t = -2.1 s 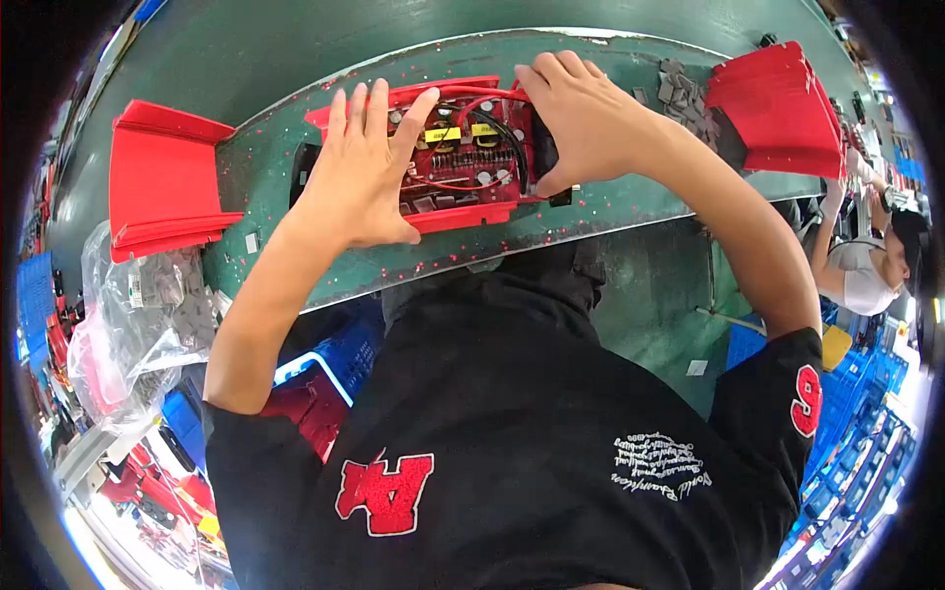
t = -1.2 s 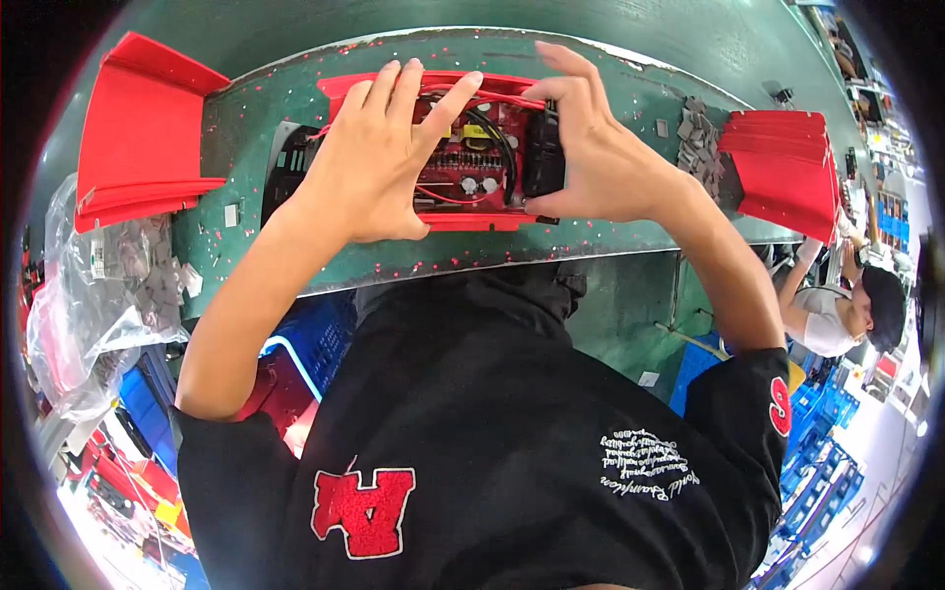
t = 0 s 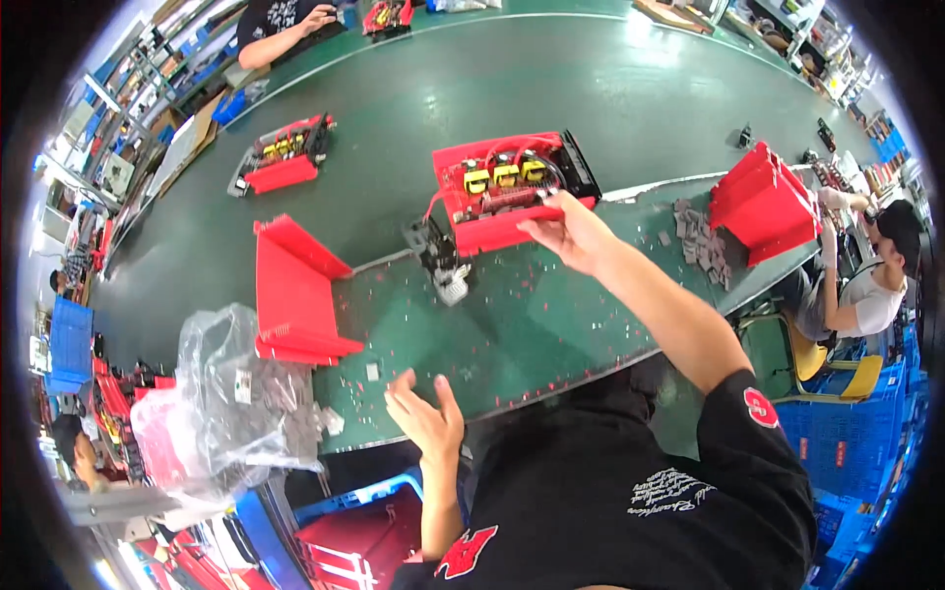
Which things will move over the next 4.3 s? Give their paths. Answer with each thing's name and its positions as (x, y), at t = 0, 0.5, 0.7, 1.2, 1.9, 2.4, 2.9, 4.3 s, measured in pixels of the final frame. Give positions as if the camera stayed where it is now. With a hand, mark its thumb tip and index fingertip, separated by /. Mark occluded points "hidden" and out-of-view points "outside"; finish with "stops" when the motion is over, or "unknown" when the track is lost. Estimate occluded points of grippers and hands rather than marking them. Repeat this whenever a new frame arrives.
red inverter chassis with circuit board: (505, 189) (489, 77) (510, 38) (525, 32) (525, 32) (525, 32) hidden hidden
red ribbed metal cover: (766, 205) (766, 205) (766, 205) (766, 205) (760, 206) (814, 182) (611, 240) (556, 280)
left hand: (440, 379)/(413, 372) (440, 409)/(422, 402) (443, 417)/(419, 405) (434, 379)/(412, 375) (425, 367)/(406, 360) (452, 356)/(438, 347) (578, 298)/(543, 274) (533, 353)/(519, 336)
right hand: (552, 196)/(537, 206) (516, 73)/(510, 78) (535, 27)/(536, 33) (544, 210)/(541, 205) (787, 197)/(794, 189) (859, 178)/(857, 173) (710, 253)/(710, 227) (637, 265)/(625, 252)

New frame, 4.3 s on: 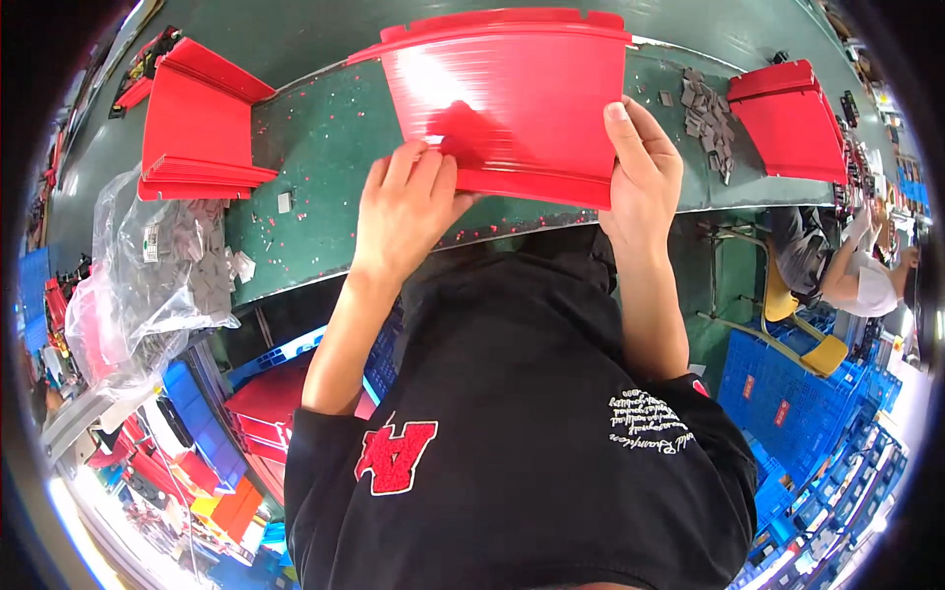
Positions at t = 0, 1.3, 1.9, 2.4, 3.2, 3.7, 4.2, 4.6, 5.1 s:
red ribbed metal cover: (509, 109) (496, 161) (249, 415) (258, 372) (511, 144) (505, 141) (485, 150) (453, 165) (451, 163)
left hand: (467, 194)/(450, 170) (409, 120)/(400, 93) (237, 449)/(219, 404) (260, 393)/(240, 352) (505, 143)/(493, 86) (512, 148)/(496, 90) (489, 152)/(486, 93) (450, 142)/(452, 106) (440, 174)/(458, 148)
right hand: (620, 108)/(607, 91) (602, 123)/(576, 122) (320, 252)/(323, 233) (291, 228)/(294, 217) (517, 66)/(514, 54) (519, 79)/(512, 65) (488, 81)/(490, 72) (576, 96)/(574, 93) (470, 145)/(467, 133)

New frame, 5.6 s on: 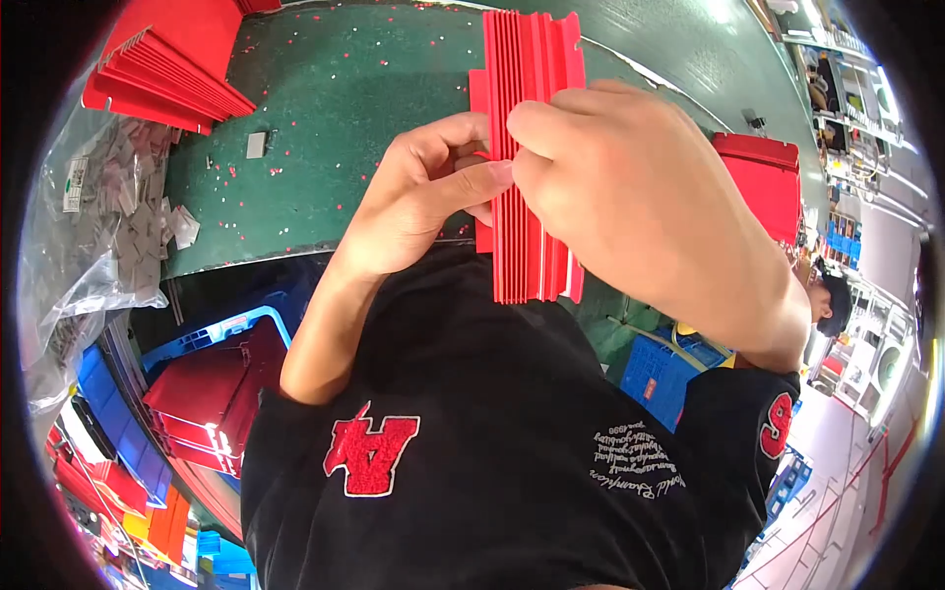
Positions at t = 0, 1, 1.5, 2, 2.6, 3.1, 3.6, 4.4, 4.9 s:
red ribbed metal cover: (529, 159) (533, 164) (529, 165) (539, 169) (537, 167) (554, 170) (553, 161) (543, 119) (526, 99)
small metal screw: hidden hidden hidden hidden (631, 151) (625, 189) (487, 302) hidden hidden
left hand: (514, 168)/(524, 147) (533, 177)/(520, 183) (528, 178)/(530, 168) (524, 170)/(536, 145) (491, 138)/(533, 146) (488, 128)/(515, 140) (486, 313)/(496, 286) (469, 198)/(509, 157) (482, 167)/(475, 152)
right hand: (560, 183)/(570, 180) (569, 148)/(567, 132) (568, 157)/(581, 152) (555, 133)/(561, 122) (648, 149)/(647, 141) (639, 191)/(636, 185) (510, 305)/(524, 294) (605, 146)/(594, 129) (741, 193)/(734, 190)

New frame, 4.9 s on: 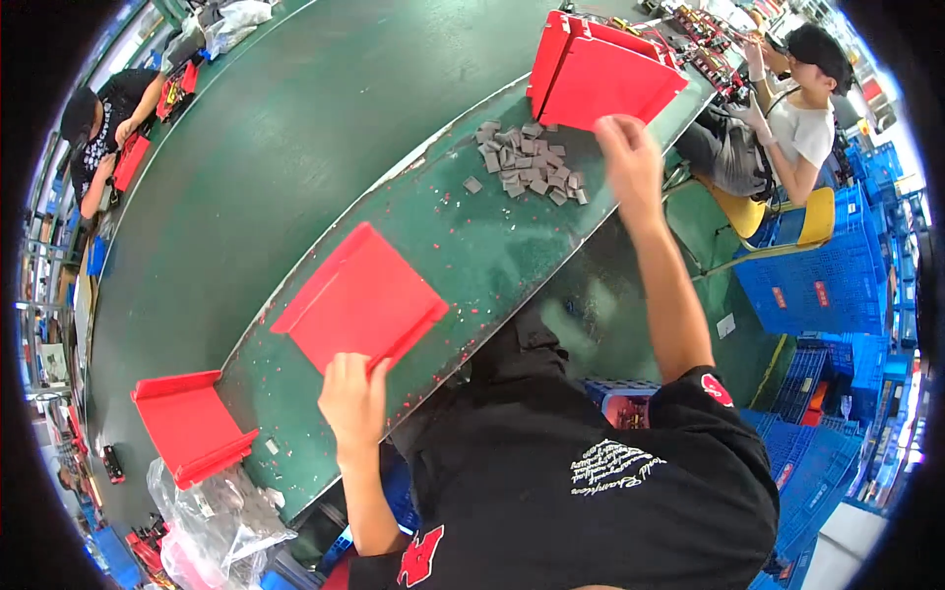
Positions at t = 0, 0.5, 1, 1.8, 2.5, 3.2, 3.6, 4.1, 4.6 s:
red ribbed metal cover: (362, 302) (297, 309) (280, 343) (286, 308) (200, 385) stops
red ribbed metal cover: (605, 78) (605, 78) (605, 78) (605, 78) (605, 78) (658, 97) (519, 221) (414, 270) (414, 297)
left hand: (385, 365)/(367, 366) (349, 360)/(331, 374) (333, 388)/(326, 389) (339, 378)/(317, 379) (217, 400)/(180, 439) (249, 419)/(225, 446) (343, 364)/(351, 307) (348, 357)/(328, 332) (321, 331)/(314, 310)
right hand: (598, 125)/(597, 125) (341, 282)/(341, 269) (303, 322)/(325, 318) (282, 314)/(303, 310) (266, 147)/(276, 191) (687, 87)/(673, 95) (555, 331)/(543, 286) (516, 370)/(487, 336) (509, 370)/(479, 349)

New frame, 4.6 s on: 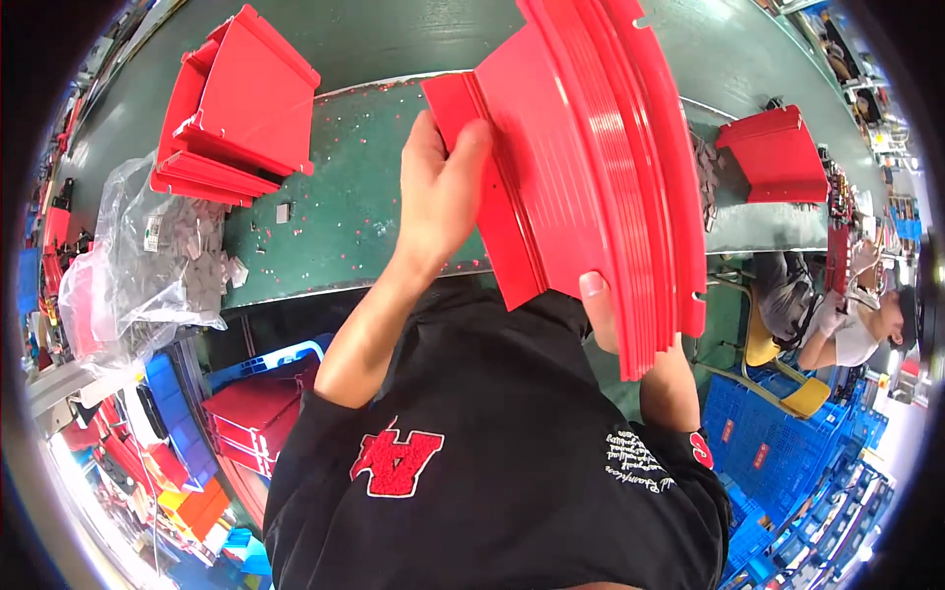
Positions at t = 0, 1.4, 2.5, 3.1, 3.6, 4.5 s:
red ribbed metal cover: (576, 177) (550, 265) (577, 199) (530, 192) (438, 175) (284, 89)
left hand: (485, 130)/(483, 110) (530, 163)/(517, 146) (456, 257)/(474, 239) (445, 255)/(455, 239) (369, 238)/(366, 222) (338, 152)/(240, 161)
right hand: (605, 298)/(605, 260) (630, 229)/(580, 200) (634, 241)/(626, 202) (596, 168)/(574, 171) (564, 215)/(562, 196) (290, 40)/(349, 79)

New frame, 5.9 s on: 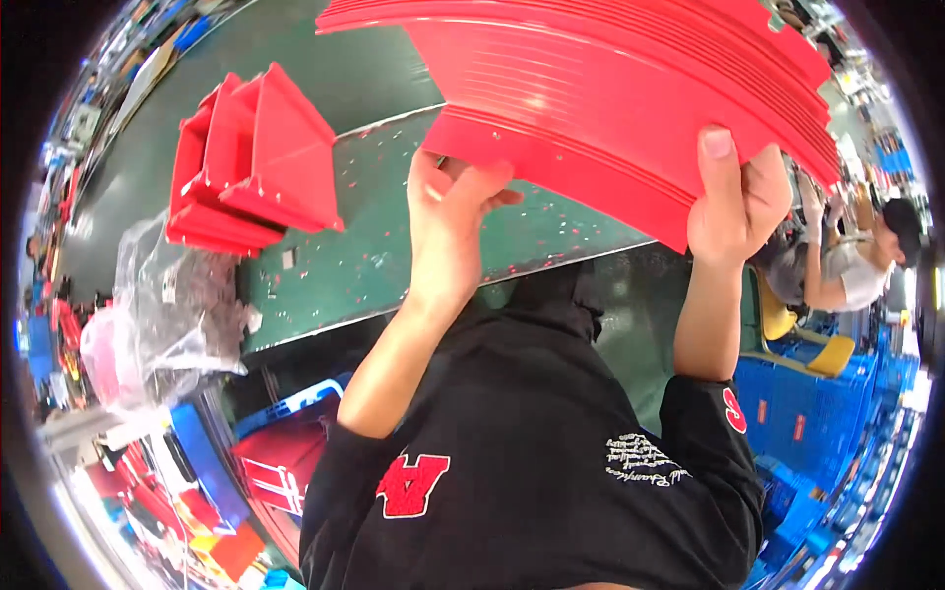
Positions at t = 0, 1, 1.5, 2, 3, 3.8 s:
red ribbed metal cover: (605, 103) (547, 184) (530, 223) (333, 378) (264, 437) (474, 237)
left hand: (494, 155)/(492, 126) (393, 165)/(366, 140) (437, 159)/(422, 143) (283, 389)/(290, 349) (292, 442)/(248, 412) (477, 239)/(457, 196)
right hand: (713, 134)/(709, 98) (643, 136)/(621, 127) (615, 165)/(589, 160) (443, 388)/(429, 369) (273, 288)/(274, 283) (559, 178)/(549, 162)

